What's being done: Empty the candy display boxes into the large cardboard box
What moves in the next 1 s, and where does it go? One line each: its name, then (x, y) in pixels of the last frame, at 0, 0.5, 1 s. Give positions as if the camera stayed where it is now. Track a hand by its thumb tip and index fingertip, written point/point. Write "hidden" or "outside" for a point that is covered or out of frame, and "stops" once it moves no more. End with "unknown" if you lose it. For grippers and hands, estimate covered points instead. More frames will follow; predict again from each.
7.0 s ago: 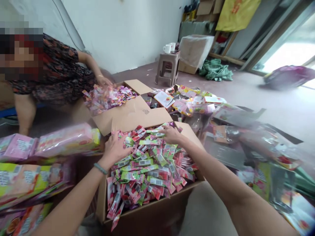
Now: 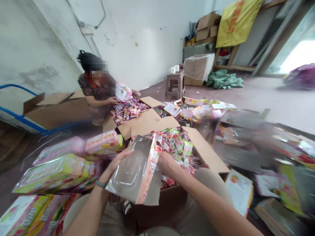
pile of red and green candy packets: (173, 152) (173, 152) (159, 160)
left hand: (132, 153)/(135, 151) (143, 137)/(142, 129) (150, 170)/(143, 161)

